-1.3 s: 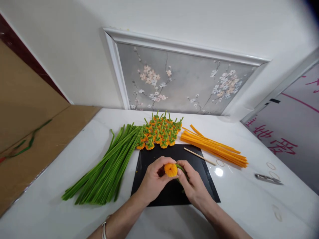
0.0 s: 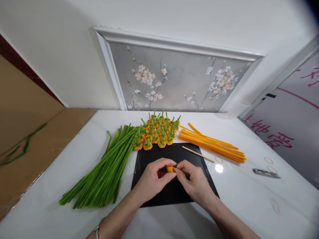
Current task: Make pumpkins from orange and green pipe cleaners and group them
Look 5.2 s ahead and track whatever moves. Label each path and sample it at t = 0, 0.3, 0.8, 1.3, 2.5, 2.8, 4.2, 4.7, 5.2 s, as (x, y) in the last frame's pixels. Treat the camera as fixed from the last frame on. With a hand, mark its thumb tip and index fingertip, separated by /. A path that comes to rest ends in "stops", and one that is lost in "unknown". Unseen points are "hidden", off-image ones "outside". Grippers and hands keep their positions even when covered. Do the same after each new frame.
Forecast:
orange pipe-cleaner pumpkin with green stem: (170, 171) (170, 171) (170, 168) (172, 171) (173, 177) (175, 177) (171, 171) stops
left hand: (174, 173)/(176, 164) (171, 169)/(174, 166) (171, 165)/(172, 164) (176, 173)/(177, 166) (179, 179)/(173, 170) (178, 173)/(172, 173) (174, 169)/(173, 171) (172, 167)/(168, 168) (171, 172)/(178, 174)
right hand: (177, 169)/(178, 174) (178, 168)/(177, 173) (179, 172)/(178, 158) (181, 169)/(174, 174) (177, 171)/(171, 175) (177, 172)/(174, 175) (176, 175)/(170, 176) (172, 186)/(169, 191) (174, 181)/(168, 181)

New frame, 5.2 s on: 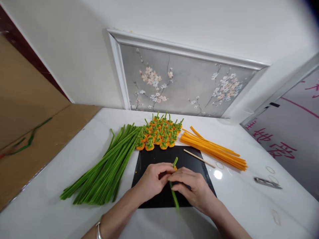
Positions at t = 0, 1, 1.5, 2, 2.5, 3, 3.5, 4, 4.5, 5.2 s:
left hand: (172, 174)/(179, 176) (171, 168)/(173, 169) (171, 166)/(172, 167) (175, 173)/(175, 169) (175, 174)/(174, 156) (173, 172)/(178, 172) (173, 171)/(179, 169) (177, 173)/(177, 171) (176, 166)/(177, 163) (176, 168)/(175, 161)
right hand: (175, 183)/(170, 183) (179, 176)/(169, 177) (174, 180)/(165, 182) (177, 169)/(176, 170) (177, 173)/(174, 167) (179, 169)/(176, 171) (180, 167)/(175, 168) (178, 166)/(178, 172) (180, 168)/(179, 171) (186, 170)/(179, 167)

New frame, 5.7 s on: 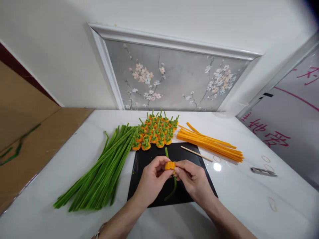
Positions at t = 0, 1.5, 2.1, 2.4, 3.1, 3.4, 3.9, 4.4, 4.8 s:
left hand: (172, 170)/(171, 163) (172, 167)/(168, 158) (173, 170)/(173, 165) (173, 169)/(174, 167) (169, 169)/(173, 167) (170, 169)/(175, 169) (168, 169)/(176, 166) (172, 165)/(174, 161) (174, 167)/(177, 166)
right hand: (176, 169)/(172, 169) (178, 164)/(174, 162) (175, 168)/(172, 162) (177, 166)/(176, 160) (176, 168)/(174, 167) (177, 170)/(173, 171) (178, 169)/(174, 166) (179, 165)/(176, 161) (176, 167)/(174, 168)

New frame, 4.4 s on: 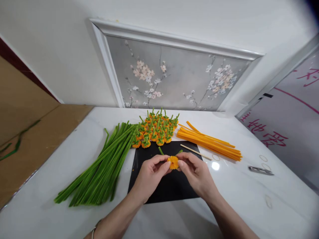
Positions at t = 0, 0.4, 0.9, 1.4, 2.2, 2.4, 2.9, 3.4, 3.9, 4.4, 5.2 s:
orange pipe-cleaner pumpkin with green stem: (173, 163) (174, 167) (173, 165) (172, 164) (169, 161) (169, 160) (171, 163) (171, 161) (171, 161) (165, 157) (163, 167)
left hand: (172, 163)/(174, 159) (174, 164)/(177, 164) (173, 161)/(174, 161) (171, 159)/(173, 155) (172, 163)/(170, 154) (173, 164)/(170, 152) (175, 168)/(175, 156) (172, 162)/(173, 155) (169, 160)/(171, 154) (164, 158)/(164, 152) (171, 162)/(172, 164)
right hand: (179, 162)/(176, 159) (176, 165)/(174, 165) (176, 161)/(176, 162) (179, 159)/(175, 156) (174, 166)/(169, 158) (177, 164)/(173, 155) (174, 161)/(172, 161) (177, 158)/(173, 155) (174, 165)/(171, 157) (178, 163)/(178, 147) (178, 172)/(176, 173)

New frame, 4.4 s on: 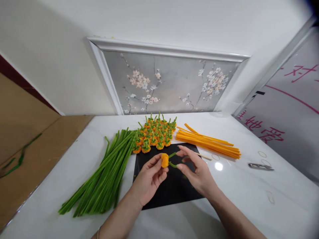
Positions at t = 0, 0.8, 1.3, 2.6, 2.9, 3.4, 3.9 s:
orange pipe-cleaner pumpkin with green stem: (165, 161) (164, 170) (168, 168) (171, 173) (170, 174) (173, 175) (172, 168)
left hand: (165, 162)/(164, 155) (171, 165)/(172, 166) (170, 165)/(171, 161) (172, 176)/(178, 168) (172, 177)/(178, 169) (172, 173)/(177, 172) (169, 173)/(175, 171)
right hand: (178, 166)/(176, 149) (179, 174)/(178, 175) (178, 165)/(174, 164) (172, 168)/(175, 169) (172, 169)/(175, 169) (178, 168)/(175, 174) (177, 164)/(180, 176)

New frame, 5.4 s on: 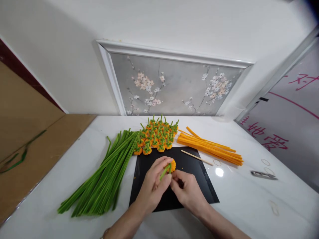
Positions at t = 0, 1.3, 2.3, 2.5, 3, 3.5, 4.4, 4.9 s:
orange pipe-cleaner pumpkin with green stem: (171, 167) (171, 168) (172, 176) (172, 181) (171, 182) (171, 184) (173, 179) (173, 177)
left hand: (168, 174)/(174, 161) (167, 168)/(170, 172) (170, 171)/(173, 176) (173, 174)/(174, 179) (175, 174)/(174, 177) (175, 174)/(174, 177) (175, 170)/(174, 174) (174, 169)/(174, 171)
right hand: (170, 179)/(174, 188) (172, 170)/(175, 175) (172, 176)/(176, 176) (172, 178)/(176, 179) (177, 178)/(174, 180) (179, 179)/(171, 180) (179, 172)/(174, 177) (177, 172)/(177, 176)

